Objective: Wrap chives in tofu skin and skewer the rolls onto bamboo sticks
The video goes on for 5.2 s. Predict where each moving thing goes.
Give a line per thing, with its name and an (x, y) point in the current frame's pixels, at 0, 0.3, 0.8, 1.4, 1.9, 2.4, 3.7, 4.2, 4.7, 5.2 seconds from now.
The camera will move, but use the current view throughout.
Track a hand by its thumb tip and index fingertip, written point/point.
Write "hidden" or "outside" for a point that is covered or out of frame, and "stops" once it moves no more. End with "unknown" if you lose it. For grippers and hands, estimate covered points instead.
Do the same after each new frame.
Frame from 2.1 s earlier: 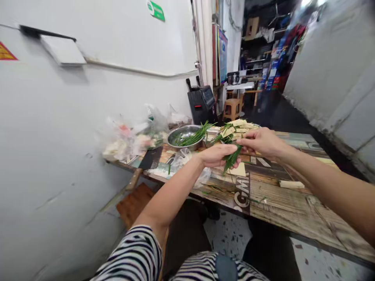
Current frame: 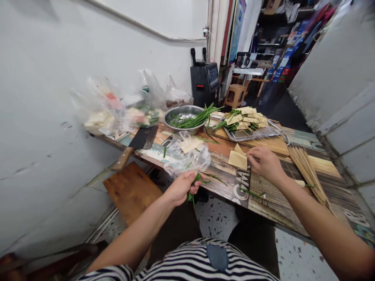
bunch of green chives: (194, 186) (222, 174) (247, 183) (236, 185) (242, 180) (237, 185) (237, 186) hidden hidden hidden
pale yellow tofu skin sheet: (239, 158) (235, 180) (238, 183) (242, 188) (242, 188) (242, 176) (242, 177) (244, 178) (243, 177) (241, 176)
left hand: (203, 172)/(204, 178) (223, 169)/(228, 175) (247, 180)/(253, 173) (250, 183)/(242, 182) (243, 181)/(242, 180) (235, 185)/(234, 190) (235, 187)/(234, 187) (234, 184)/(234, 186) (233, 184)/(234, 185) (231, 188)/(232, 185)
right hand: (247, 157)/(245, 159) (238, 198)/(231, 192) (244, 190)/(241, 179) (247, 181)/(246, 180) (244, 185)/(245, 185) (240, 191)/(239, 194) (240, 187)/(242, 194) (243, 185)/(242, 192) (239, 191)/(233, 189) (235, 186)/(236, 191)

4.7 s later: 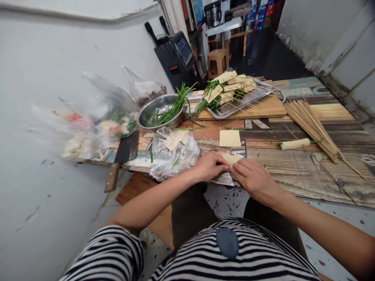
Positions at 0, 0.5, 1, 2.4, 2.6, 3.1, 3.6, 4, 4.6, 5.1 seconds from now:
pale yellow tofu skin sheet: (231, 161) (228, 160) (231, 160) (233, 157) (235, 158) (235, 157) (233, 155) (233, 154) (241, 156) (242, 156)
left hand: (229, 168)/(230, 168) (226, 174)/(227, 170) (229, 168)/(223, 172) (230, 166)/(227, 169) (232, 164)/(227, 169) (228, 163)/(228, 165) (228, 160)/(227, 161) (231, 157)/(224, 161) (233, 160)/(233, 158) (235, 159)/(233, 160)
right hand: (235, 175)/(230, 173) (231, 169)/(234, 174) (233, 171)/(232, 171) (233, 165)/(236, 169) (234, 168)/(235, 169) (233, 163)/(239, 168) (231, 159)/(237, 165) (233, 159)/(235, 162) (304, 146)/(304, 150) (322, 160)/(316, 161)

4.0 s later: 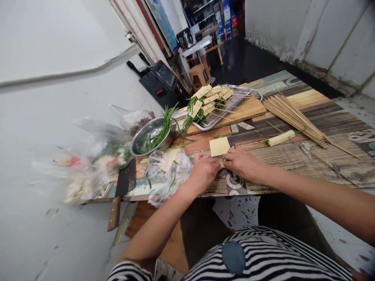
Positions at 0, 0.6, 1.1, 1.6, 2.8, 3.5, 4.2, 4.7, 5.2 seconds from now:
pale yellow tofu skin sheet: (221, 164) (228, 164) (229, 163) (229, 163) (228, 163) (228, 162) (228, 164) (278, 128) hidden
bamboo skewer with a tofu and chive roll: (281, 138) (283, 139) (281, 144) (249, 191) (249, 190) (238, 178) (233, 168) (283, 131) hidden
left hand: (223, 166)/(219, 171) (226, 168)/(226, 166) (227, 167)/(227, 169) (226, 166)/(226, 168) (226, 165)/(225, 170) (226, 165)/(227, 169) (231, 173)/(228, 174) (277, 140)/(267, 140) (250, 180)/(244, 167)
right hand: (226, 167)/(230, 169) (288, 139)/(291, 142) (308, 150)/(305, 151) (278, 207)/(263, 195) (275, 206)/(263, 194) (264, 189)/(252, 183) (252, 181)/(247, 182) (300, 149)/(292, 146) (260, 155)/(254, 153)

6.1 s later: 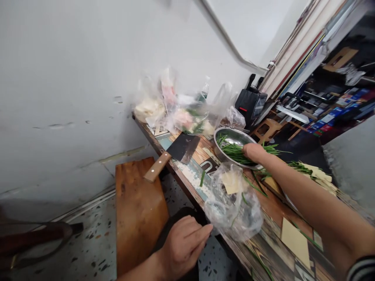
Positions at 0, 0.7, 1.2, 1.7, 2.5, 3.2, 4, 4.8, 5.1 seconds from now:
bunch of green chives: (249, 153) (246, 136) (240, 147) (246, 136) (260, 150) (308, 172) (356, 233) (348, 234) (372, 267)
left hand: (204, 236)/(215, 227) (241, 144)/(238, 147) (236, 147)/(236, 150) (245, 142)/(244, 143) (252, 145)/(248, 150) (320, 185)/(313, 161) outside (328, 226)/(341, 237) (366, 254)/outside
right hand: (246, 153)/(247, 154) (252, 146)/(250, 147) (245, 154)/(244, 156) (251, 141)/(249, 141) (256, 148)/(260, 152) (313, 171)/(327, 178) outside outside outside

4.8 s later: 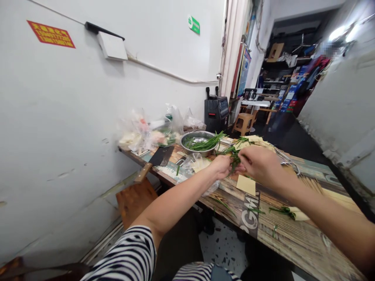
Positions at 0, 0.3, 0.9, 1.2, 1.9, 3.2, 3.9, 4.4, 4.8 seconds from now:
bunch of green chives: (234, 157) (237, 164) (250, 183) (247, 191) (255, 180) (245, 200) (241, 202) (239, 207) (240, 205)
pale yellow tofu skin sheet: (246, 185) (246, 185) (246, 185) (246, 185) (246, 185) (246, 185) (246, 185) (240, 201) (239, 200)
left hand: (238, 160)/(238, 161) (242, 162)/(249, 160) (252, 184)/(257, 176) (257, 195)/(270, 193) (258, 182)/(251, 191) (240, 200)/(237, 206) (241, 205)/(245, 203) (236, 207)/(238, 209) (237, 207)/(236, 209)
right hand: (242, 157)/(242, 163) (237, 190)/(230, 187) (247, 187)/(246, 180) (253, 188)/(250, 184) (256, 177)/(256, 178) (245, 207)/(242, 187) (247, 205)/(242, 206) (240, 214)/(241, 216) (241, 210)/(242, 212)

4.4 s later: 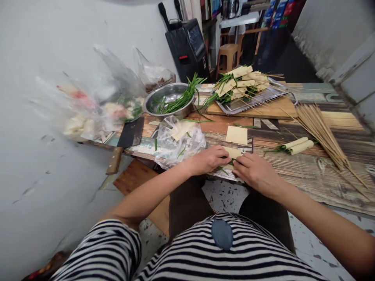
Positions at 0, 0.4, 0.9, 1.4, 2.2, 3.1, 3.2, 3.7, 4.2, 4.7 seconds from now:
left hand: (228, 164)/(232, 164) (230, 164)/(229, 164) (227, 160)/(232, 158) (225, 161)/(229, 160) (228, 162)/(228, 162) (227, 159)/(226, 163) (227, 158)/(226, 163) (225, 158)/(227, 162) (225, 160)/(225, 157) (229, 158)/(223, 163)
right hand: (233, 169)/(236, 169) (235, 165)/(236, 166) (236, 160)/(234, 165) (238, 158)/(237, 165) (234, 165)/(232, 165) (233, 158)/(235, 163) (233, 159)/(234, 162) stops

